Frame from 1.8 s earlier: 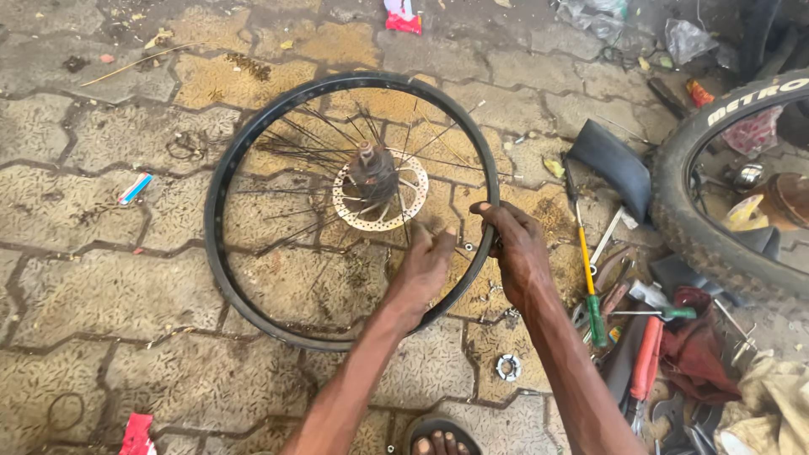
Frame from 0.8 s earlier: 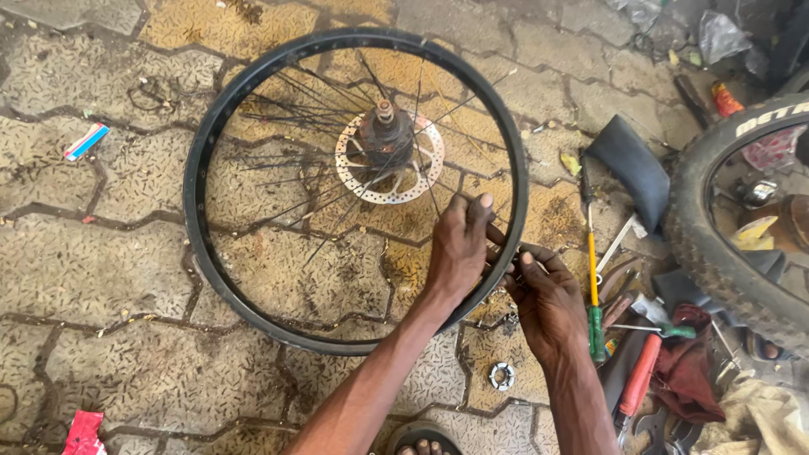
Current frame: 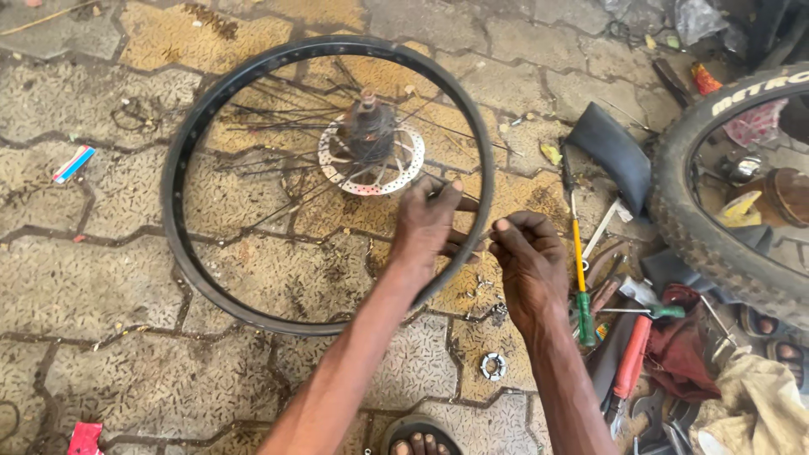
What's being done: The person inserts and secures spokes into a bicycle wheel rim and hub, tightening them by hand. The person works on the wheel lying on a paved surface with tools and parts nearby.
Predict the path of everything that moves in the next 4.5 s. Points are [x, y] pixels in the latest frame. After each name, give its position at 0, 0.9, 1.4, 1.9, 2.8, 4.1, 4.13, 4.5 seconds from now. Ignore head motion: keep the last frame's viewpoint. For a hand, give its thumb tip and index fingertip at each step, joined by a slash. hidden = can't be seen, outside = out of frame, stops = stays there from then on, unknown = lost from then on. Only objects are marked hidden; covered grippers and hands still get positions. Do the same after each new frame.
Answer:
black bicycle wheel with disc hub: [331, 185] [329, 185] [328, 184] [329, 191] [350, 181] [339, 177] stops
left hand: [461, 183]/[455, 200] [462, 193]/[458, 205] [461, 195]/[458, 206] [440, 211]/[421, 195] [481, 189]/[487, 200] [474, 187]/[465, 188] stops
right hand: [505, 224]/[511, 219] [520, 196]/[494, 210] [502, 204]/[498, 203] [472, 222]/[472, 225] [548, 197]/[527, 204] [506, 224]/[508, 215] stops

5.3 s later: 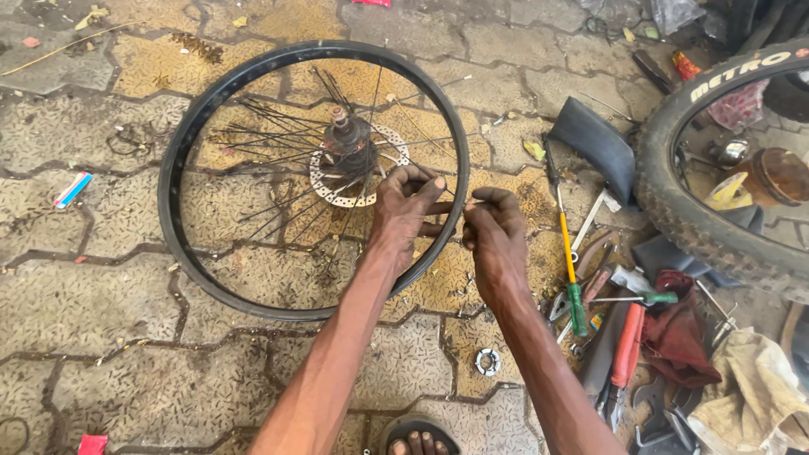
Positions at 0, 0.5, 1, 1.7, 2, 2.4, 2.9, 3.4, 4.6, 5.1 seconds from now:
black bicycle wheel with disc hub: [315, 178] [313, 179] [315, 179] [311, 177] [320, 183] [328, 176] [326, 175] [279, 202] [301, 117] [294, 112]
left hand: [440, 184]/[432, 180] [437, 183]/[431, 180] [323, 204]/[309, 181] [386, 241]/[391, 244] [426, 219]/[431, 178] [314, 146]/[314, 89] [307, 162]/[326, 118] [236, 196]/[251, 167] [242, 159]/[204, 139] unknown
right hand: [469, 206]/[473, 193] [482, 202]/[460, 209] [431, 230]/[433, 230] [428, 221]/[431, 227] [440, 217]/[439, 229] [447, 224]/[446, 229] [448, 223]/[447, 229] [440, 209]/[422, 230] outside outside

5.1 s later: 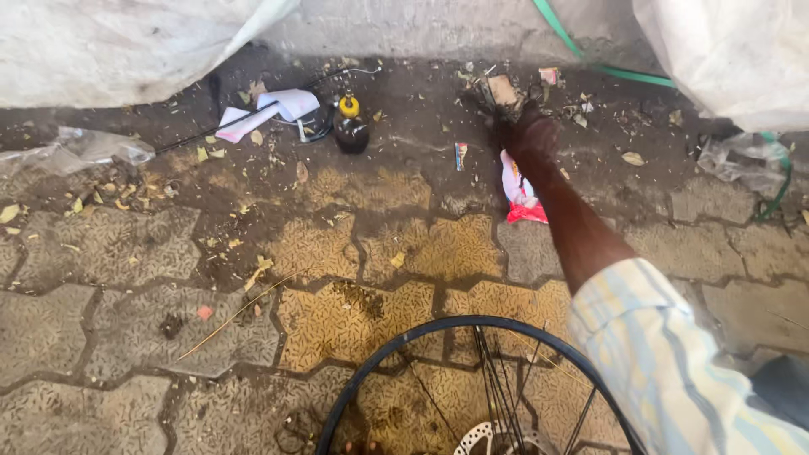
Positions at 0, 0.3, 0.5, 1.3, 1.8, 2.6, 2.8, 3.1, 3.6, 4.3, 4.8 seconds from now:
black bicycle wheel with disc hub: [483, 451] [475, 438] [471, 432] outside outside outside outside outside outside outside outside
metal brake caliper: [487, 107] [472, 136] [472, 148] outside outside outside outside [693, 381] [710, 286] stops
right hand: [496, 121]/[529, 116] [483, 141]/[507, 134] [488, 156]/[514, 152] outside outside outside outside outside outside outside outside

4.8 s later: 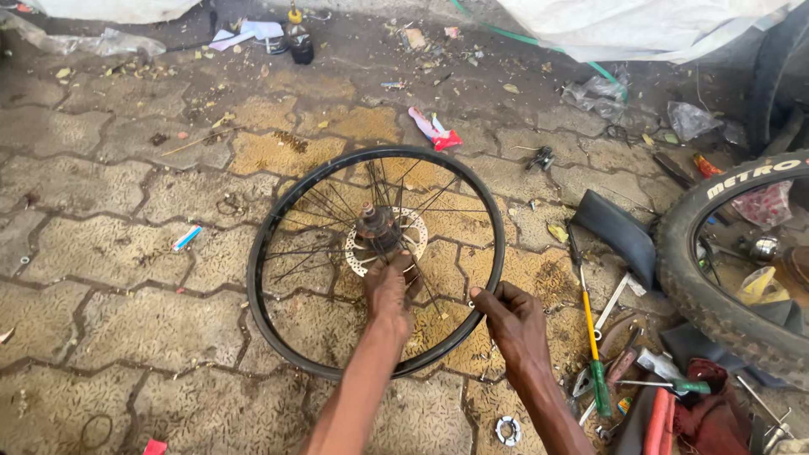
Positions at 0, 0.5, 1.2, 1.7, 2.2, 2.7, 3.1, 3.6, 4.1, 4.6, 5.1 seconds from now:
black bicycle wheel with disc hub: [377, 258] [374, 259] [364, 256] [345, 244] [340, 240] [341, 242] [346, 244] [344, 246] [344, 247] [349, 248] [365, 241]
left hand: [409, 254]/[403, 251] [374, 257]/[380, 247] [468, 254]/[477, 259] [458, 251]/[452, 254] [464, 252]/[454, 256] [449, 255]/[454, 263] [450, 258]/[449, 259] [450, 256]/[449, 259] [451, 257]/[449, 259] [451, 257]/[451, 260] [438, 293]/[439, 301]
right hand: [475, 293]/[487, 316] [474, 295]/[485, 317] [468, 301]/[474, 320] [528, 307]/[518, 296] [517, 300]/[511, 302] [491, 276]/[491, 269] [491, 271]/[492, 261] [491, 268]/[489, 261] [494, 255]/[484, 257] [487, 259]/[484, 254] [500, 264]/[496, 260]

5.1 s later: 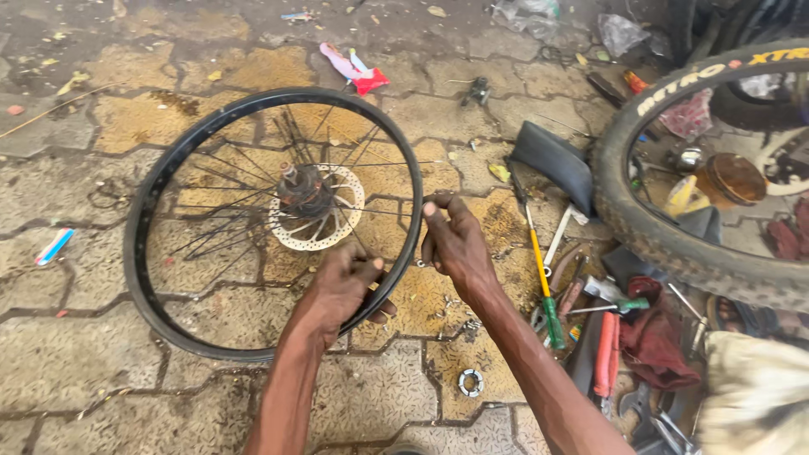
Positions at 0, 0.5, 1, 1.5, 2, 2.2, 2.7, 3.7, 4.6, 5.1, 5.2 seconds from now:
left hand: [376, 262]/[379, 270] [392, 231]/[392, 234] [410, 216]/[404, 212] [403, 200]/[399, 211] [412, 206]/[406, 212] [407, 207]/[405, 208] [388, 216]/[386, 217] stops
right hand: [438, 219]/[434, 215] [544, 241]/[555, 256] [665, 348]/[660, 326] [635, 343]/[634, 322] [611, 338]/[609, 316] [618, 331]/[624, 312] [452, 257]/[455, 249] [416, 247]/[417, 237] [425, 233]/[422, 236] [431, 224]/[423, 230] [432, 227]/[425, 230]

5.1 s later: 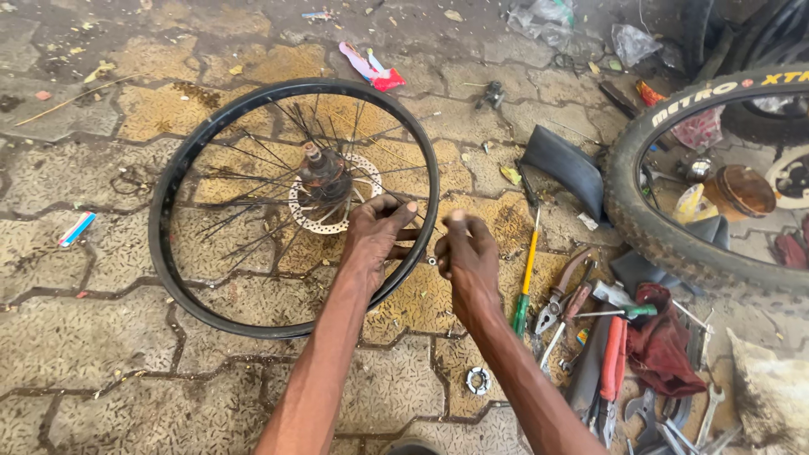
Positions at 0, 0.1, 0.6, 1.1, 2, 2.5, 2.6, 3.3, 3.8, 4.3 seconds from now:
black bicycle wheel with disc hub: [296, 206] [296, 206] [294, 205] [294, 207] [301, 206] [312, 199] [313, 203] [314, 205] [341, 196] [342, 195]
left hand: [418, 208]/[411, 207] [414, 209]/[409, 207] [403, 199]/[409, 203] [399, 201]/[403, 204] [393, 203]/[394, 206] [313, 207]/[304, 195] [306, 197]/[296, 174] [310, 175]/[302, 162] [312, 207]/[304, 187] [324, 224]/[309, 219]
right hand: [455, 216]/[446, 222] [456, 219]/[449, 222] [446, 225]/[441, 224] [437, 221]/[438, 218] [443, 217]/[442, 227] [428, 230]/[427, 237] [429, 232]/[429, 241] [436, 232]/[435, 246] [449, 219]/[445, 239] [457, 211]/[449, 223]

